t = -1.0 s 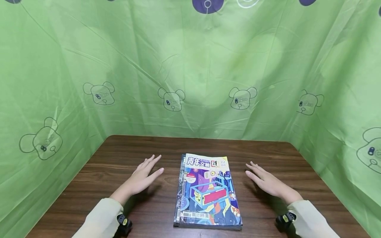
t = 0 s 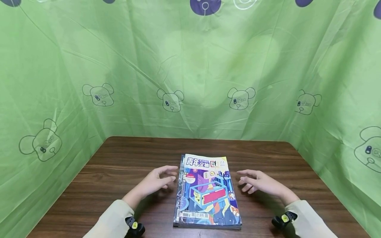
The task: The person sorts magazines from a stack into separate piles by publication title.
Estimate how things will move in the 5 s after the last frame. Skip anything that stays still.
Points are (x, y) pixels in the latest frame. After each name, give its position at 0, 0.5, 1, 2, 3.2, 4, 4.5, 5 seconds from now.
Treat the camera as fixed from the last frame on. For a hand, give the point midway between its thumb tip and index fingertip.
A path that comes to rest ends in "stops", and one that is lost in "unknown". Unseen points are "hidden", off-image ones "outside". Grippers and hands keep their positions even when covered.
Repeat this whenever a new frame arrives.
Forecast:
colorful cartoon-cover Youth Digest magazine: (209, 189) (209, 189) (209, 189) (214, 188) (215, 187) (210, 182) (201, 181) (190, 179)
left hand: (175, 174) (180, 178) (181, 179) (185, 178) (186, 181) (184, 178) (177, 176) (166, 175)
right hand: (240, 177) (236, 181) (232, 184) (232, 181) (235, 179) (232, 175) (225, 174) (214, 173)

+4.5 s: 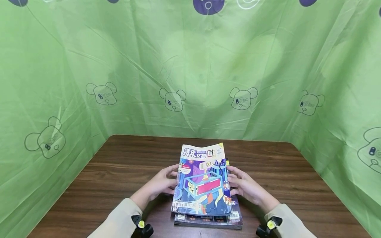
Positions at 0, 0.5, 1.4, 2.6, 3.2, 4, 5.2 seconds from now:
colorful cartoon-cover Youth Digest magazine: (202, 180) (191, 178) (171, 175) (146, 178) (143, 180) (142, 181) (144, 183)
left hand: (178, 175) (167, 174) (147, 170) (120, 173) (117, 174) stops
right hand: (227, 174) (215, 173) (194, 170) (169, 171) (165, 174) stops

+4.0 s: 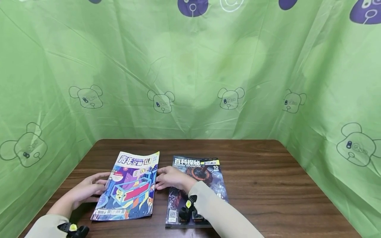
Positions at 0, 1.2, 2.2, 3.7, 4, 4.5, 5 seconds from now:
left hand: (104, 181) (105, 182) (117, 178) (148, 176) (153, 176) (160, 178) (166, 181)
right hand: (154, 177) (156, 178) (161, 175) (191, 173) (199, 174) (211, 175) (221, 176)

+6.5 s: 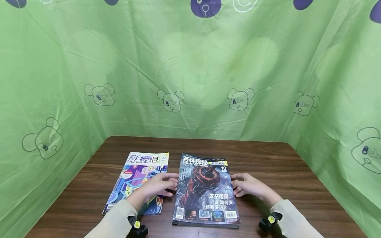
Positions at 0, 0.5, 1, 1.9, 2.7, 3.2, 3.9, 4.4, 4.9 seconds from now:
dark-cover science encyclopedia magazine: (207, 188) (207, 188) (208, 187) (208, 185) (214, 182) (222, 180) (235, 180) (241, 179) (250, 179)
left hand: (176, 181) (177, 181) (178, 182) (180, 182) (186, 176) (193, 176) (207, 178) (214, 177) (224, 177)
right hand: (230, 182) (230, 182) (230, 181) (232, 178) (238, 175) (245, 173) (259, 173) (265, 172) (274, 172)

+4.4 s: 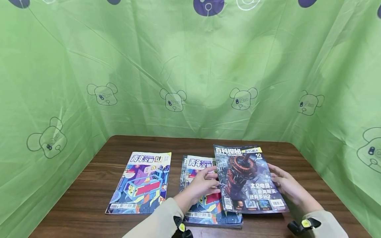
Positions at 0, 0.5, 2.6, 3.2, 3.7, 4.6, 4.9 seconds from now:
dark-cover science encyclopedia magazine: (245, 178) (255, 178) (270, 186) stops
left hand: (218, 177) (228, 176) (248, 183) (249, 183) (250, 183) (250, 183) (247, 182)
right hand: (270, 172) (278, 171) unknown

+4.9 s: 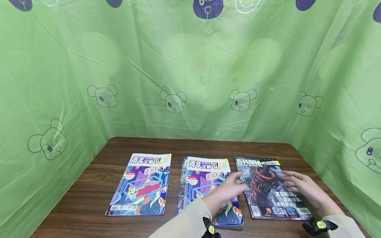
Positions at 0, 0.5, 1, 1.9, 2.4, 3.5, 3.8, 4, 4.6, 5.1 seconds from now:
left hand: (247, 182) (238, 179) (228, 175) (203, 173) (191, 173) (184, 177) (186, 178) (186, 178) (188, 180) (189, 180)
right hand: (287, 176) (271, 173) (255, 174) (238, 175) (235, 177) stops

